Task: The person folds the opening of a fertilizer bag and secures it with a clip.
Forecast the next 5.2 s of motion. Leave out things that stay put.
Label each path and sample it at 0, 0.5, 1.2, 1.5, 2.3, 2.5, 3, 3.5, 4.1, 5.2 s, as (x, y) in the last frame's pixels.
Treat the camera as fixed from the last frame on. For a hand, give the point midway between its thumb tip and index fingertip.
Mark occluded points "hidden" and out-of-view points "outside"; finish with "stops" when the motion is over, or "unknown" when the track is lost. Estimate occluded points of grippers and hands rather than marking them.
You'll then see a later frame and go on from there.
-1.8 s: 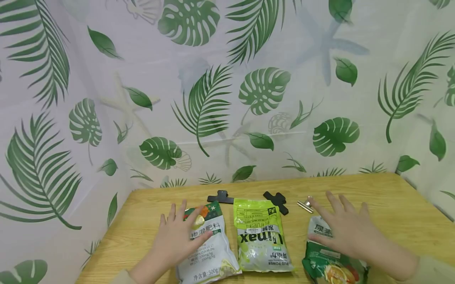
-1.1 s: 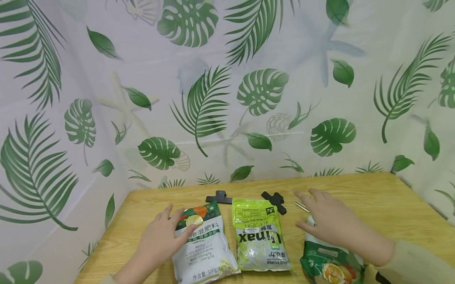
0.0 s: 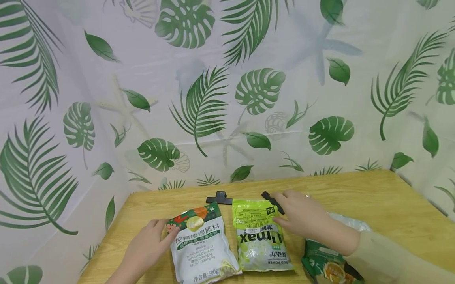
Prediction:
left hand: (186, 218) (181, 220) (179, 227) (181, 226) (182, 232) (183, 233) (186, 238) (186, 240) (186, 242) (186, 234)
right hand: (275, 203) (265, 207) (251, 210) (247, 212) (237, 218) (235, 219) (229, 221) (227, 219) (227, 225) (228, 218)

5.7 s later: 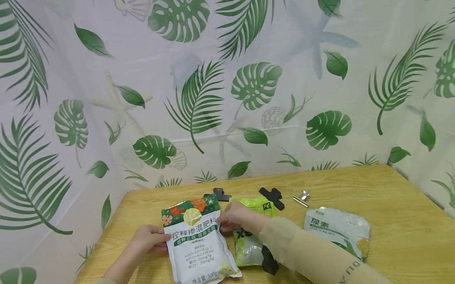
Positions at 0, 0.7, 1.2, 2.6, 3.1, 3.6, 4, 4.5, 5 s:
white fertilizer bag with green floral top: (199, 240) (199, 239) (199, 235) (197, 226) (195, 221) (193, 216) stops
left hand: (182, 228) (181, 225) (181, 220) (178, 209) (177, 207) (174, 206) stops
right hand: (225, 216) (225, 214) (226, 210) (227, 201) (227, 198) (227, 194) (227, 193) (226, 195) (227, 190)

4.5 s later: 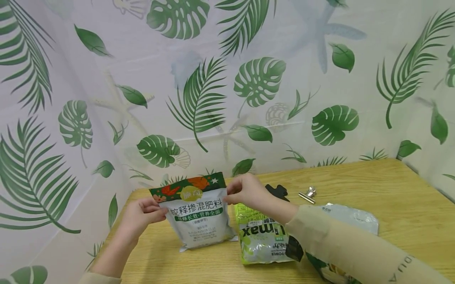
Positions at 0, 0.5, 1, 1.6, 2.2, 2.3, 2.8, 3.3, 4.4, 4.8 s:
left hand: (179, 205) (179, 204) (176, 200) (174, 197) (175, 192) (175, 192) (174, 188) stops
right hand: (231, 194) (231, 190) (229, 184) (228, 180) (228, 176) stops

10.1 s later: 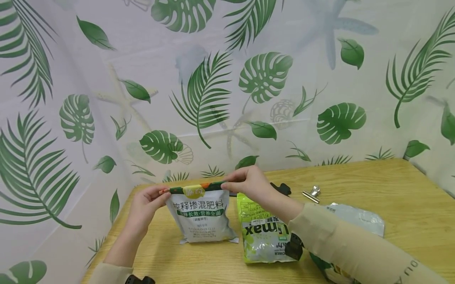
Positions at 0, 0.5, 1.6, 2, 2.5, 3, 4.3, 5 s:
right hand: (229, 182) (229, 180) (237, 161) (241, 162) (240, 168) (242, 171) (238, 176) (235, 181)

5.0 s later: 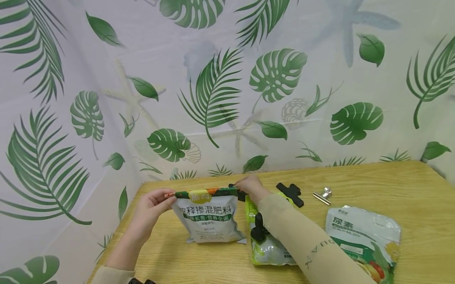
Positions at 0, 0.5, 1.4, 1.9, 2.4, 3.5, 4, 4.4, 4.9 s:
black plastic clip: (238, 192) (241, 195) (240, 186) (243, 180) (248, 187) (246, 194) (250, 190) (247, 184) (241, 178)
right hand: (243, 181) (243, 183) (247, 176) (249, 171) (252, 178) (247, 183) (248, 179) (246, 173) (241, 167)

